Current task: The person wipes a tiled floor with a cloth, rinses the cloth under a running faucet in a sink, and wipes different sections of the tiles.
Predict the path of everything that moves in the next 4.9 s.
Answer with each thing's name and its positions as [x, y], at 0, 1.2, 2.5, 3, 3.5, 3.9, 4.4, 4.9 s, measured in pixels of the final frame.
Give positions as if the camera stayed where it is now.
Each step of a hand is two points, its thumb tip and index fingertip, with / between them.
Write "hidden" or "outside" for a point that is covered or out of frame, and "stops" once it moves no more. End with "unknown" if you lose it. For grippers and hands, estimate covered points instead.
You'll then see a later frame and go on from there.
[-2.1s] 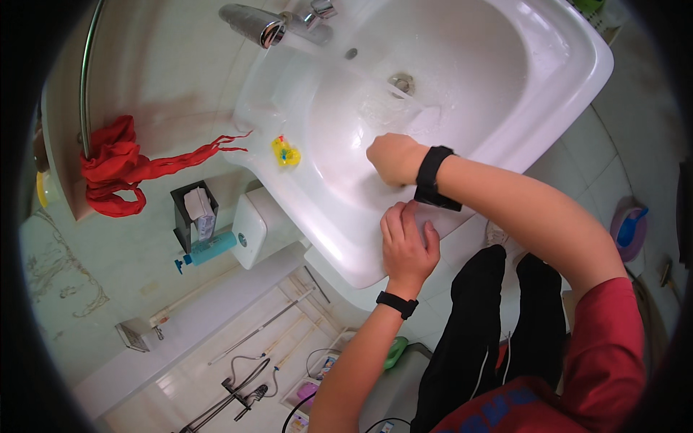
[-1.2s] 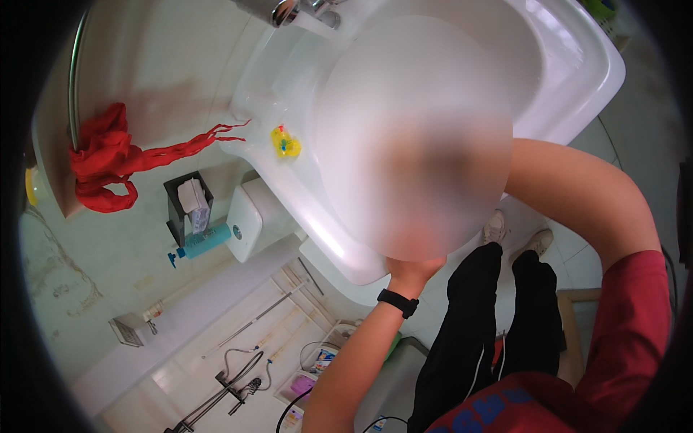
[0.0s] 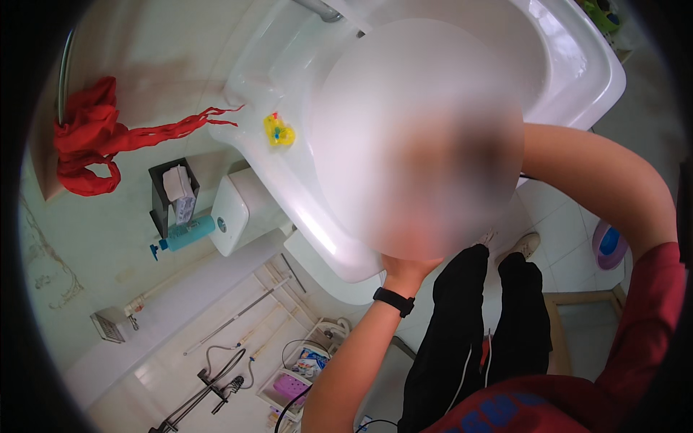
olive green cloth: hidden [438, 194] [439, 67] [474, 87] [467, 95] [475, 89] stops
left hand: [430, 221]/[420, 207] [415, 220]/[401, 191] [396, 173]/[350, 126] [386, 72]/[348, 57] [363, 197]/[360, 160] [338, 141]/[367, 106] [341, 57]/[392, 39] [348, 62]/[397, 39]
right hand: [409, 184]/[404, 188] [466, 217]/[440, 217] [424, 38]/[425, 52] [467, 64]/[460, 71] [457, 73]/[456, 80] [462, 67]/[462, 76] [467, 62]/[463, 71] [466, 62]/[466, 71]

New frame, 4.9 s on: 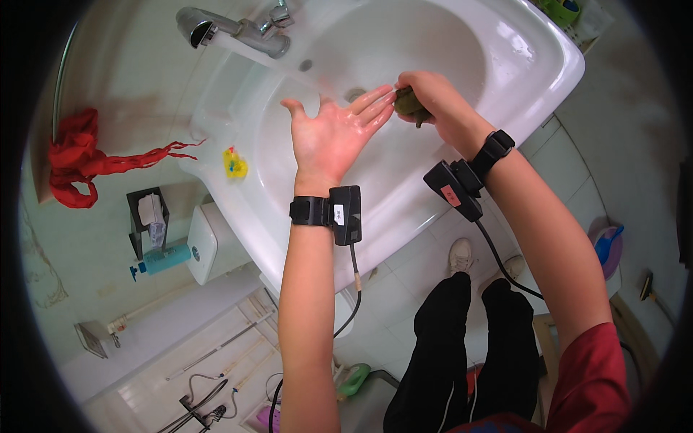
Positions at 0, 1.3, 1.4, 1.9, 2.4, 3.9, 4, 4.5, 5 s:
olive green cloth: [410, 105] [411, 100] [409, 102] [411, 103] [404, 104] [348, 97] [347, 97] [348, 111] [373, 93]
left hand: [287, 96]/[335, 69] [295, 69]/[333, 69] [292, 68]/[332, 68] [289, 69]/[326, 67] [286, 85]/[307, 76] [329, 166]/[343, 155] [331, 165]/[345, 155] [333, 165]/[347, 156] [331, 165]/[346, 160]
right hand: [402, 82]/[403, 91] [404, 76]/[405, 84] [398, 75]/[399, 83] [396, 77]/[397, 83] [396, 77]/[396, 84] [339, 67]/[336, 82] [334, 65]/[332, 85] [328, 75]/[328, 99] [360, 74]/[359, 87]

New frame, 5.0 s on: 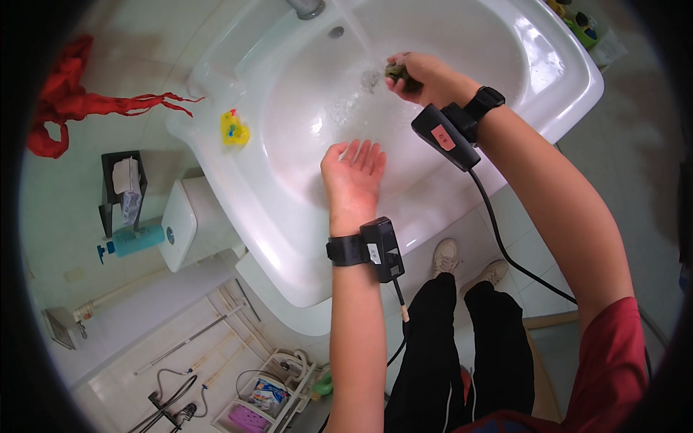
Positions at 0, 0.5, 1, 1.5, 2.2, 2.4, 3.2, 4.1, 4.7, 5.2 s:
olive green cloth: [400, 75] [440, 68] [370, 1] [400, 2] hidden hidden [586, 259] [524, 296] [510, 303] [504, 286]
left hand: [346, 143]/[358, 141] [350, 142]/[362, 140] [348, 146]/[362, 143] [352, 139]/[364, 139] [344, 144]/[355, 142] [345, 141]/[357, 140] [321, 142]/[332, 135] [535, 236]/[535, 232] [433, 242]/[430, 240] [397, 275]/[393, 269]
right hand: [389, 53]/[386, 66] [439, 22]/[435, 55] outside outside [423, 37]/[455, 66] [431, 34]/[456, 62] [595, 244]/[583, 249] [527, 296]/[528, 292] [511, 306]/[514, 301] [502, 287]/[505, 283]

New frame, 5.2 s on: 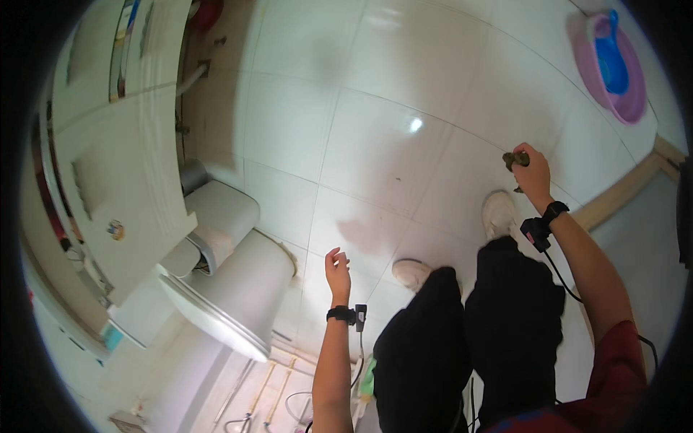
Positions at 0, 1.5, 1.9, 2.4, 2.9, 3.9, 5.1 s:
olive green cloth: [515, 162] [444, 240] [352, 208] [419, 268] [502, 201] [446, 244] [407, 186]
right hand: [513, 166]/[515, 155] [461, 255]/[452, 253] [359, 212]/[350, 204] [429, 272]/[416, 276] [519, 222]/[506, 229] [457, 248]/[445, 257] [413, 198]/[421, 193]

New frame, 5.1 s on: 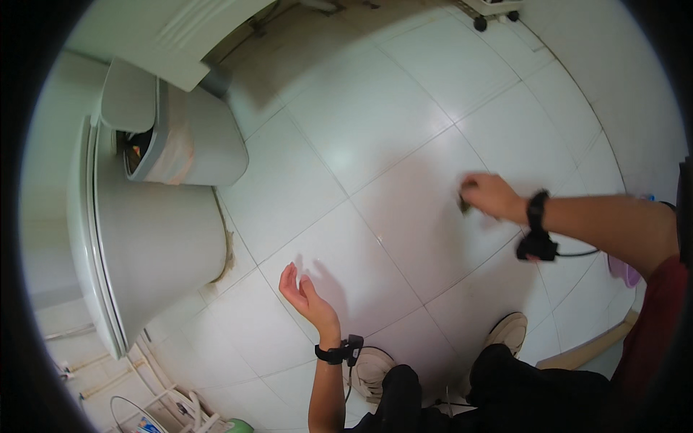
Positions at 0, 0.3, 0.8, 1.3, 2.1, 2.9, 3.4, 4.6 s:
olive green cloth: [466, 198] [364, 130] [353, 248] [399, 226] [431, 298] [515, 177] [500, 246] [546, 215]
left hand: [303, 279]/[289, 267] [309, 283]/[295, 273] [298, 282]/[288, 272] [305, 281]/[296, 269] [323, 261]/[313, 247] [329, 256]/[320, 244] [335, 254]/[328, 241] [333, 254]/[329, 243]
right hand: [473, 210]/[473, 212] [367, 128]/[365, 130] [367, 251]/[353, 252] [433, 247]/[415, 243] [442, 306]/[431, 308] [520, 183]/[522, 169] [517, 245]/[514, 227] [553, 229]/[552, 216]

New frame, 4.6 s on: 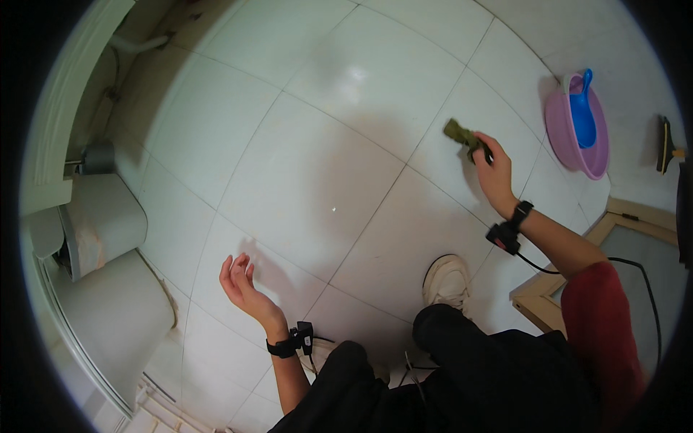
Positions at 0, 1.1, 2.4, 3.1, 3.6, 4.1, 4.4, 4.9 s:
olive green cloth: [465, 137] [479, 96] [422, 62] [505, 162] [489, 170] [443, 237] [454, 231] [483, 245]
left hand: [234, 267]/[231, 256] [228, 268]/[224, 254] [232, 262]/[233, 250] [231, 259]/[234, 246] [221, 263]/[224, 249] [241, 242]/[244, 230] [236, 232]/[240, 216] [215, 247]/[217, 229]
right hand: [478, 152]/[472, 136] [484, 97]/[488, 88] [423, 61]/[423, 60] [502, 159]/[506, 149] [494, 178]/[497, 161] [458, 245]/[438, 232] [465, 243]/[447, 231] [475, 263]/[477, 256]

